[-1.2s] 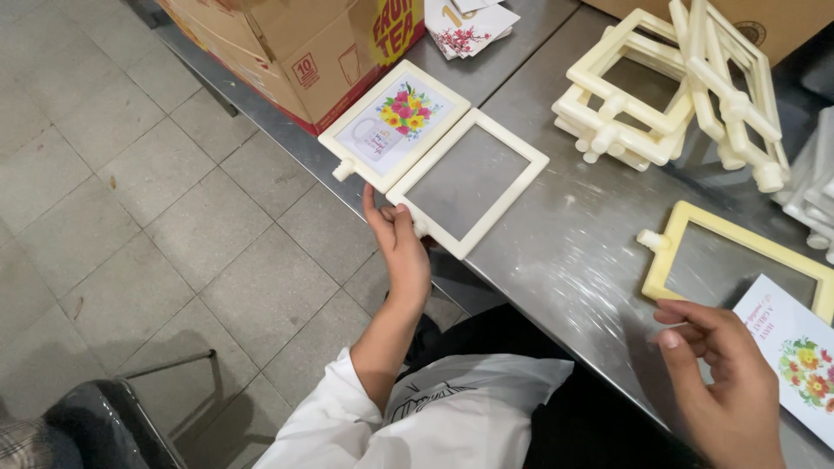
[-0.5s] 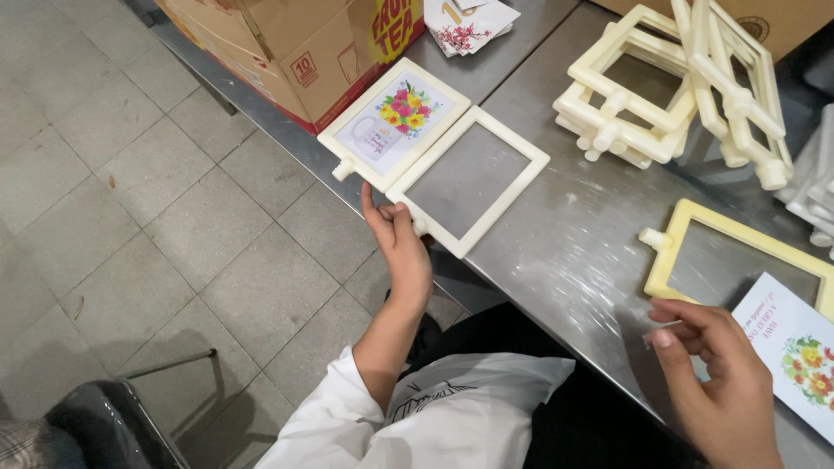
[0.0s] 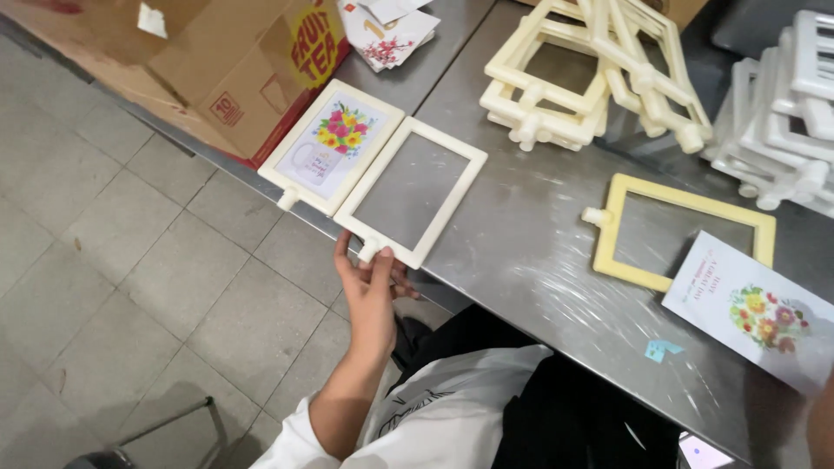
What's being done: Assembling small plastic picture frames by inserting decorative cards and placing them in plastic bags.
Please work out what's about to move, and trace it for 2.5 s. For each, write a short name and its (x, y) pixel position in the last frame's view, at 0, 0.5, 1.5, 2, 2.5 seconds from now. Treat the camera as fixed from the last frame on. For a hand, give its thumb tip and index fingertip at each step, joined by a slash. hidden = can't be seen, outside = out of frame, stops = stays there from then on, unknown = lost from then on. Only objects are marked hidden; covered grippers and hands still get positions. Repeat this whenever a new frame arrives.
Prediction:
empty cream plastic frame: (412, 191) (406, 224) (747, 346) (752, 345) (652, 244)
floral 'Have a Great Day' card: (753, 313) (784, 306) outside outside outside
left hand: (386, 249)/(349, 233) (390, 287)/(342, 247) (697, 273)/(712, 253) (697, 281)/(717, 248) (585, 211)/(594, 165)

